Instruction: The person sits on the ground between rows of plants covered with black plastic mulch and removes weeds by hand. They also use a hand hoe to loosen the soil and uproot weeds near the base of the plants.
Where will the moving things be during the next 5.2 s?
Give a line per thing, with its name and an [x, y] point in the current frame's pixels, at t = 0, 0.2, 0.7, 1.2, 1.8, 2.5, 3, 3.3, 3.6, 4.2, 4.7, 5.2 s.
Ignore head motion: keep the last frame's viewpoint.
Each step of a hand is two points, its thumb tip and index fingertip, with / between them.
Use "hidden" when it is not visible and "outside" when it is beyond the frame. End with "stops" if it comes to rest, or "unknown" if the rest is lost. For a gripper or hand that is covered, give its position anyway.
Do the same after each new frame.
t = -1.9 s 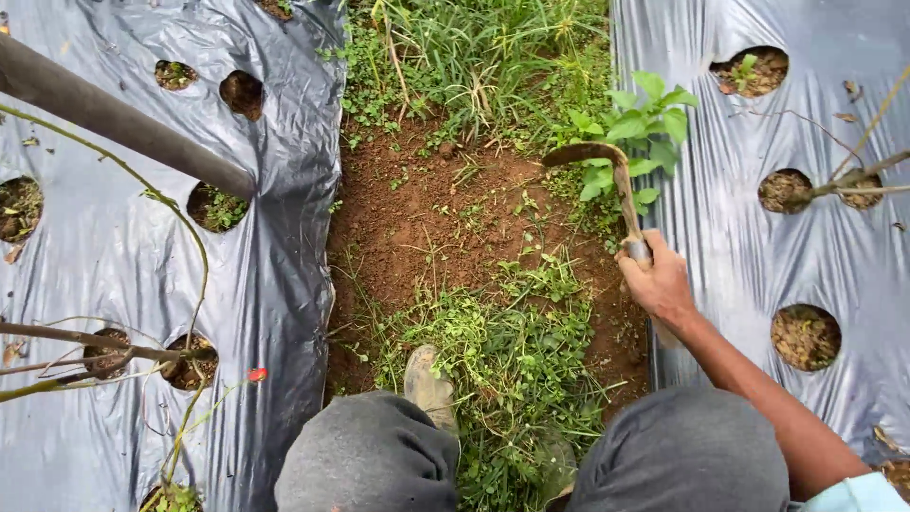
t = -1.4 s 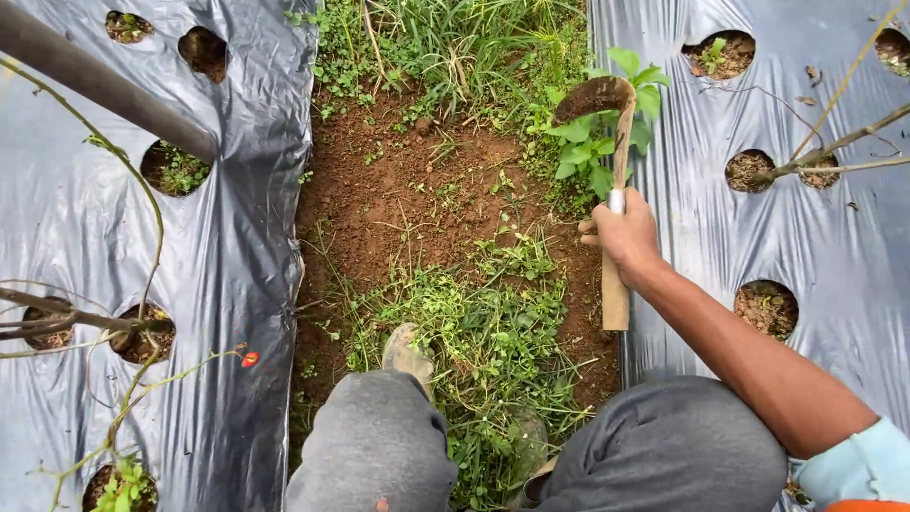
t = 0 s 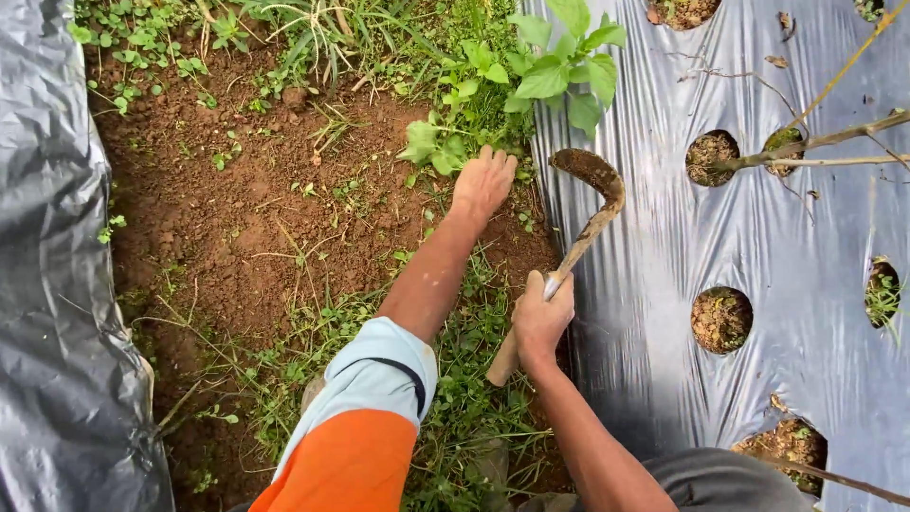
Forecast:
curved hand hoe with wooden handle: [576, 252] [552, 236] [528, 281] [555, 278] [556, 218] [553, 148] [510, 180] [493, 210] [503, 275] [505, 224] [473, 224] [473, 225]
bunch of leafy weeds and grass: [505, 97] [500, 110] [510, 145] [520, 114] [452, 90] [410, 105] [405, 136] [405, 146] [377, 174] [315, 181] stops
left hand: [488, 186]/[500, 173] [464, 183]/[468, 178] [488, 210]/[485, 192] [449, 165]/[445, 165] [479, 131]/[488, 125] [469, 105]/[507, 64] [445, 163]/[443, 164] [449, 186]/[437, 193] [387, 213]/[372, 210] [262, 258]/[260, 225] stops
right hand: [535, 275]/[537, 280] [522, 268]/[523, 269] [497, 300]/[500, 300] [515, 284]/[522, 290] [521, 236]/[525, 243] [519, 175]/[523, 179] [485, 210]/[492, 202] [467, 237]/[468, 231] [462, 286]/[465, 290] [462, 227]/[464, 227] [446, 248]/[442, 249] [429, 238]/[432, 241]

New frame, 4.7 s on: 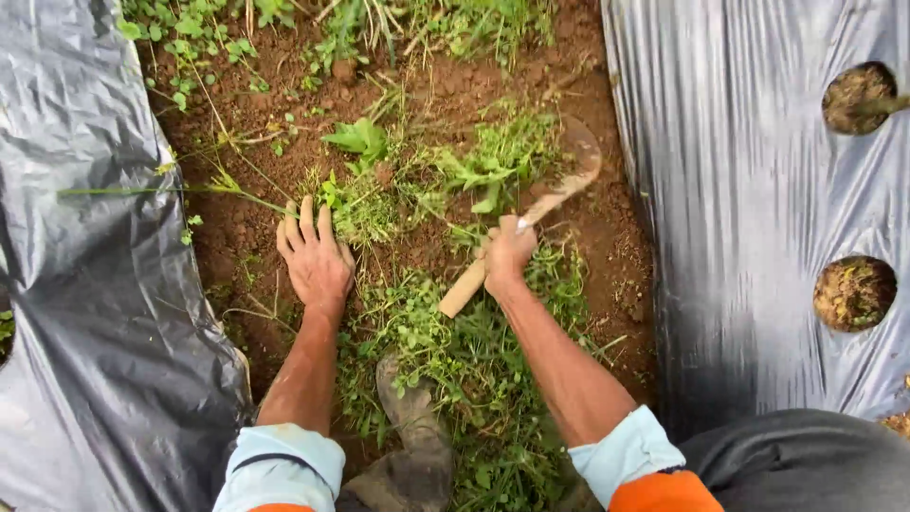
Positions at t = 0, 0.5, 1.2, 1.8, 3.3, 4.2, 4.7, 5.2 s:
curved hand hoe with wooden handle: [540, 208] [542, 210] [501, 124] [471, 89] [487, 31] [469, 51] [412, 71] [542, 118]
bunch of leafy weeds and grass: [377, 164] [377, 164] [377, 164] [377, 164] [377, 164] [377, 164] [372, 154] [393, 177]
left hand: [327, 252]/[321, 220] [328, 250]/[321, 218] [328, 256]/[320, 221] [339, 254]/[320, 216] [339, 249]/[317, 212] [340, 252]/[322, 214] [330, 253]/[321, 214] [324, 253]/[305, 206]
right hand: [512, 234]/[506, 236] [494, 226]/[497, 230] [479, 136]/[477, 140] [459, 109]/[454, 110] [468, 26]/[466, 38] [462, 56]/[456, 63] [403, 90]/[400, 98] [509, 142]/[508, 144]

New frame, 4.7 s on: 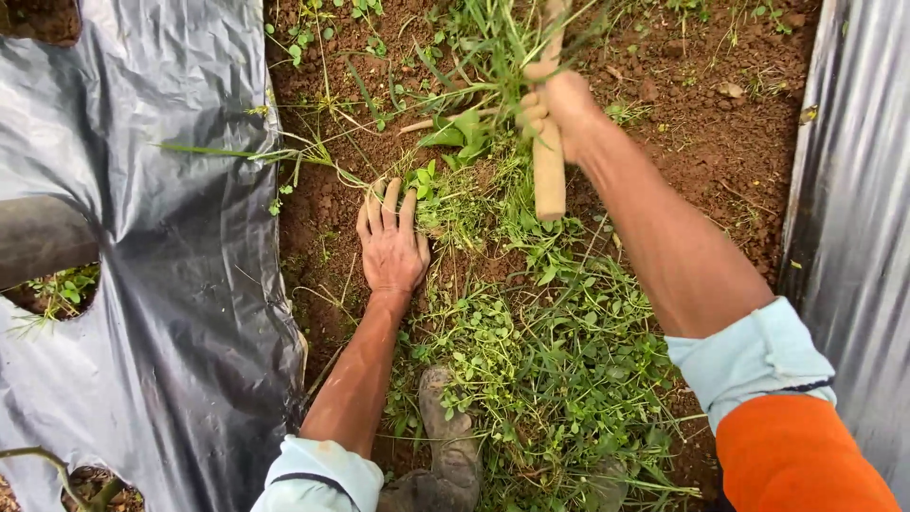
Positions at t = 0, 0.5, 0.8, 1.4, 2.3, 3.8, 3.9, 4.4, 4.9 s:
curved hand hoe with wooden handle: [552, 50] [703, 136] [627, 118] [685, 102] [666, 142] [578, 210] [609, 215] [682, 225] [682, 225]
bunch of leafy weeds and grass: [476, 135] [495, 166] [498, 158] [494, 189] [494, 189] [495, 189] [496, 195] [501, 194] [546, 234]
left hand: [411, 232]/[411, 191] [405, 231]/[397, 181] [408, 234]/[399, 181] [409, 231]/[397, 180] [406, 227]/[396, 179] [416, 218]/[398, 179] [411, 221]/[398, 178] [433, 213]/[395, 176] [541, 250]/[493, 239]
right hand: [534, 71]/[528, 80] [647, 154]/[646, 158] [599, 148]/[594, 150] [628, 128]/[624, 133] [615, 169]/[616, 172] [566, 227]/[563, 235] [591, 238]/[587, 247] [570, 189]/[603, 150] [547, 277]/[589, 254]

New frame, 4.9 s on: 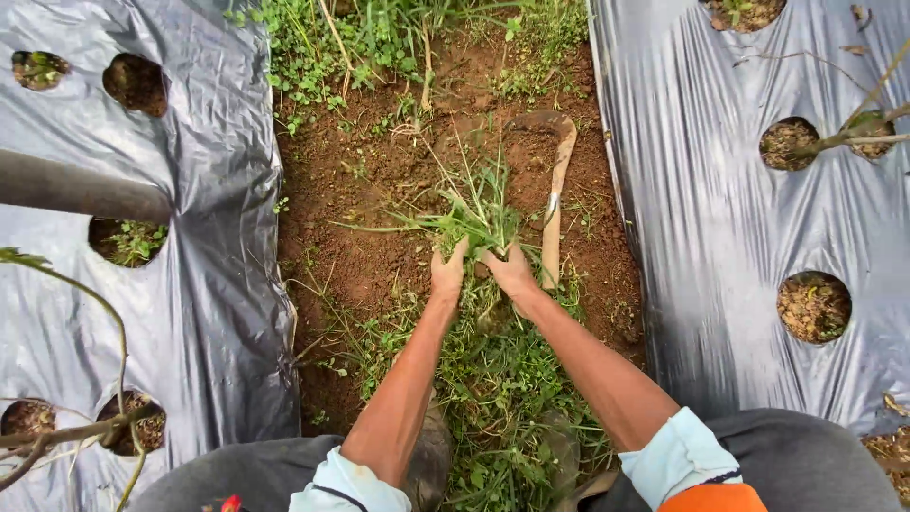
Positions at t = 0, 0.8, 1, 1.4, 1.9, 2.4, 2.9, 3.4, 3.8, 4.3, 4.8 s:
bunch of leafy weeds and grass: [476, 230] [503, 170] [467, 179] [452, 136] [421, 122] [404, 113] [513, 161] [503, 171] [502, 187] [474, 185] [423, 149]
left hand: [471, 232]/[441, 245] [564, 235]/[442, 117] [508, 219]/[404, 125] [467, 167]/[399, 97] [430, 155]/[356, 102] [415, 166]/[362, 92] [501, 218]/[497, 135] [471, 190]/[478, 148] [469, 171]/[479, 147] [447, 151]/[452, 131] [394, 120]/[395, 112]
right hand: [475, 246]/[508, 239] [503, 276]/[541, 178] [467, 305]/[504, 199] [498, 238]/[520, 146] [515, 180]/[543, 127] [502, 246]/[507, 191] [504, 188]/[522, 201] [519, 212]/[517, 164] [522, 235]/[525, 211] [543, 196]/[537, 183] [504, 222]/[507, 230]

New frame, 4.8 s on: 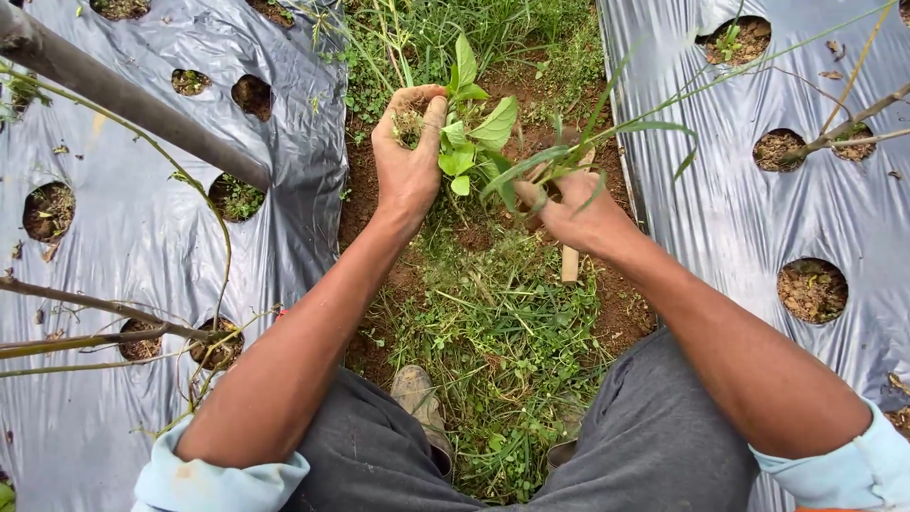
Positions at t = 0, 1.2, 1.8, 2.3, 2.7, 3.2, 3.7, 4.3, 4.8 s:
bunch of leafy weeds and grass: [458, 135] [497, 127] [519, 137] [499, 126] [490, 150] [513, 135] [483, 154] [472, 195] [484, 198]
left hand: [440, 102]/[441, 98] [464, 126]/[410, 78] [514, 148]/[469, 144] [499, 163]/[452, 130] [502, 197]/[465, 165] [530, 152]/[488, 161] [507, 163]/[467, 195] [490, 191]/[464, 223] [494, 221]/[486, 214]
right hand: [518, 188]/[521, 204] [496, 184]/[502, 156] [515, 187]/[513, 152] [526, 180]/[526, 152] [533, 173]/[531, 164] [544, 164]/[541, 157] [545, 160]/[544, 157] [555, 147]/[555, 139] [510, 217]/[516, 196]

